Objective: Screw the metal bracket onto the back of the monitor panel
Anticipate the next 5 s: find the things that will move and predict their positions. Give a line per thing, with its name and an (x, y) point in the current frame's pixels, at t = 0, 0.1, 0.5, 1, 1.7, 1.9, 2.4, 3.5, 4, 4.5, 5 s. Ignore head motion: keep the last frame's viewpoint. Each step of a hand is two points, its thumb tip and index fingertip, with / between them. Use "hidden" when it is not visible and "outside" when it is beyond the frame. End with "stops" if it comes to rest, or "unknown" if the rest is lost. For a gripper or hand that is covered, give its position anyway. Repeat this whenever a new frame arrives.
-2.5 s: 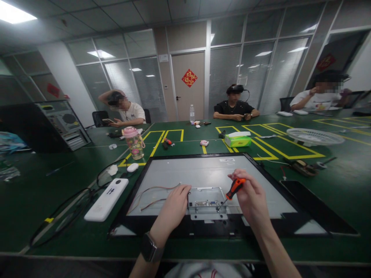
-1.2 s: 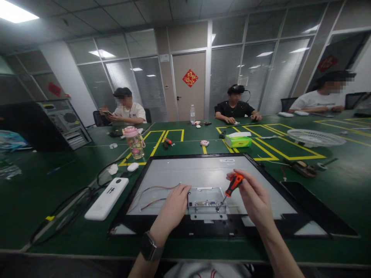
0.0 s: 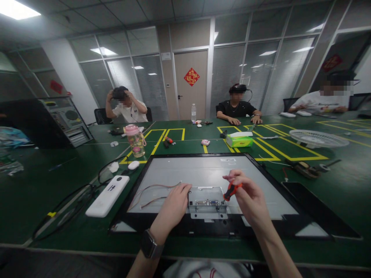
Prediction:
orange and black screwdriver: (230, 192) (228, 192) (225, 190) (226, 189) (228, 189) (227, 189) (230, 192) (233, 191) (232, 190) (235, 184) (217, 190)
right hand: (237, 184)/(232, 184) (233, 185)/(228, 185) (225, 182)/(222, 178) (231, 183)/(227, 175) (226, 186)/(228, 174) (229, 186)/(227, 171) (233, 192)/(229, 176) (232, 188)/(232, 172) (234, 189)/(234, 172) (243, 177)/(250, 169) (221, 186)/(227, 175)

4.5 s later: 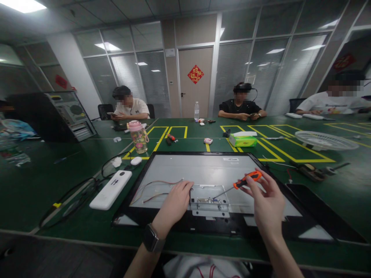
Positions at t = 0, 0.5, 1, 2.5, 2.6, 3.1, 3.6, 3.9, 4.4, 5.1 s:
orange and black screwdriver: (239, 184) (220, 189) (219, 190) (209, 193) (209, 192) (206, 189) (203, 191) (207, 188) stops
right hand: (247, 176)/(254, 168) (224, 185)/(231, 174) (221, 187)/(227, 175) (217, 186)/(211, 182) (217, 185)/(211, 181) (212, 182)/(204, 176) (206, 186)/(197, 180) (210, 183)/(201, 177) (213, 178)/(205, 172) (215, 178)/(205, 173)

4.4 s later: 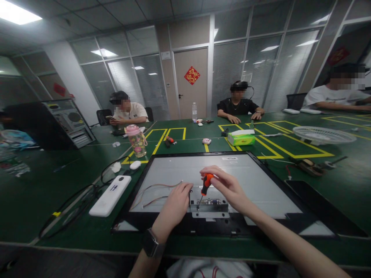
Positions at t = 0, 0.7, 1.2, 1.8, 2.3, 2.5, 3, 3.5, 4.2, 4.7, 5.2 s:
right hand: (210, 179)/(202, 173) (211, 179)/(202, 174) (211, 182)/(205, 180) (212, 179)/(203, 173) (209, 182)/(201, 173) (209, 183)/(201, 172) (208, 184)/(203, 176) (206, 187)/(201, 178) (207, 190)/(201, 172) (205, 191)/(200, 171) (203, 192)/(200, 174)

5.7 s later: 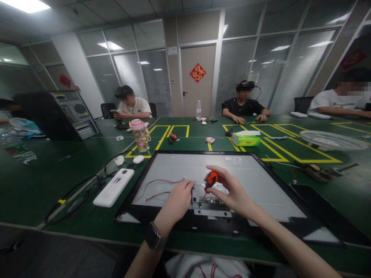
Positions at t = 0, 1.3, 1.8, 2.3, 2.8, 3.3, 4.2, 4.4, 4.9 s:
orange and black screwdriver: hidden hidden hidden hidden hidden hidden (266, 176) (267, 181) (274, 183)
left hand: (188, 191)/(196, 184) (189, 191)/(197, 184) (188, 191)/(197, 184) (188, 191)/(197, 184) (189, 191)/(197, 184) (188, 191)/(197, 184) (187, 190)/(196, 183) (187, 190)/(196, 183) (194, 198)/(194, 181)
right hand: (209, 188)/(206, 169) (210, 187)/(206, 167) (208, 190)/(205, 168) (208, 189)/(205, 170) (212, 188)/(206, 167) (211, 187)/(209, 166) (256, 176)/(250, 167) (257, 180)/(250, 174) (242, 192)/(237, 181)

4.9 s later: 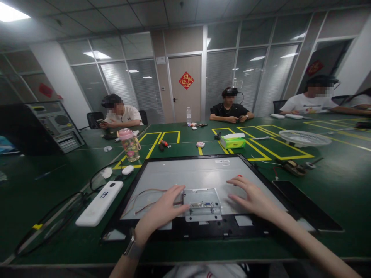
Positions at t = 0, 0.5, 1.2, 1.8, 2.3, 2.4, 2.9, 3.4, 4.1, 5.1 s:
metal bracket with circuit board: (202, 204) (202, 204) (199, 191) (199, 189) (202, 200) (202, 204) (202, 204) (202, 204) (207, 202) (207, 202)
left hand: (186, 206)/(186, 188) (184, 212)/(187, 192) (185, 197)/(187, 182) (186, 194)/(188, 180) (186, 209)/(187, 191) (185, 214)/(187, 193) (184, 213)/(188, 192) (184, 213)/(190, 198) (188, 218)/(194, 218) (196, 214)/(203, 211)
right hand: (231, 194)/(226, 183) (219, 211)/(210, 191) (214, 197)/(208, 181) (213, 193)/(208, 180) (218, 206)/(213, 191) (220, 211)/(215, 194) (221, 211)/(212, 192) (219, 210)/(211, 191) stops

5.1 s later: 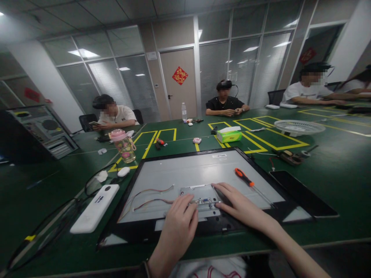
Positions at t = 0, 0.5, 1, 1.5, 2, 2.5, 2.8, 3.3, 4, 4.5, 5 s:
orange and black screwdriver: (248, 181) (248, 181) (247, 180) (202, 179) (200, 183) (202, 182) (208, 181) (205, 179) (199, 190) (197, 187) (196, 185)
left hand: (193, 211)/(201, 208) (209, 215)/(215, 208) (201, 202)/(209, 198) (200, 172)/(193, 166) (200, 179)/(190, 164) (202, 180)/(194, 165) (210, 187)/(208, 168) (211, 180)/(208, 165) (203, 175)/(205, 177) (197, 171)/(204, 171) (196, 169)/(203, 167)
right hand: (217, 203)/(210, 186) (225, 195)/(218, 185) (256, 186)/(257, 195) (217, 190)/(216, 200) (219, 200)/(212, 193) (215, 206)/(211, 191) (213, 205)/(209, 191) (219, 204)/(213, 190) (219, 203)/(214, 192) stops

